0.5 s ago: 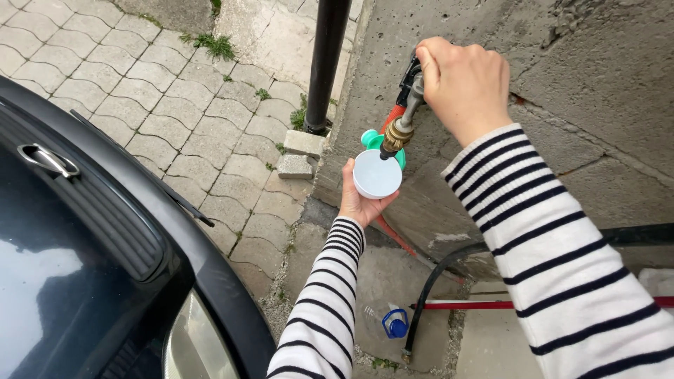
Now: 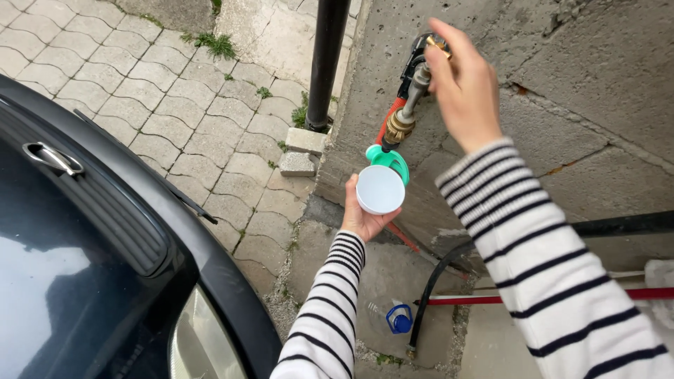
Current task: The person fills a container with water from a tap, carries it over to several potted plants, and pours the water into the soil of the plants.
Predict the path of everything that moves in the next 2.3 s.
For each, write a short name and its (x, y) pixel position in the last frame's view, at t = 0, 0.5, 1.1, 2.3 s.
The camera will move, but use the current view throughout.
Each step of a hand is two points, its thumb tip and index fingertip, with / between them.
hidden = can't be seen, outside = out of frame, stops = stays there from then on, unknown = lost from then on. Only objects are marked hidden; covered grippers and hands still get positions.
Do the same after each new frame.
small white watering can with green lid: (381, 185) (412, 222) (434, 244) (485, 280)
left hand: (353, 175)/(380, 177) (386, 205)/(413, 213) (407, 219)/(436, 227) (457, 248)/(483, 247)
right hand: (432, 48)/(432, 21) (439, 192)/(433, 206) (456, 225)/(452, 209) (510, 283)/(507, 264)

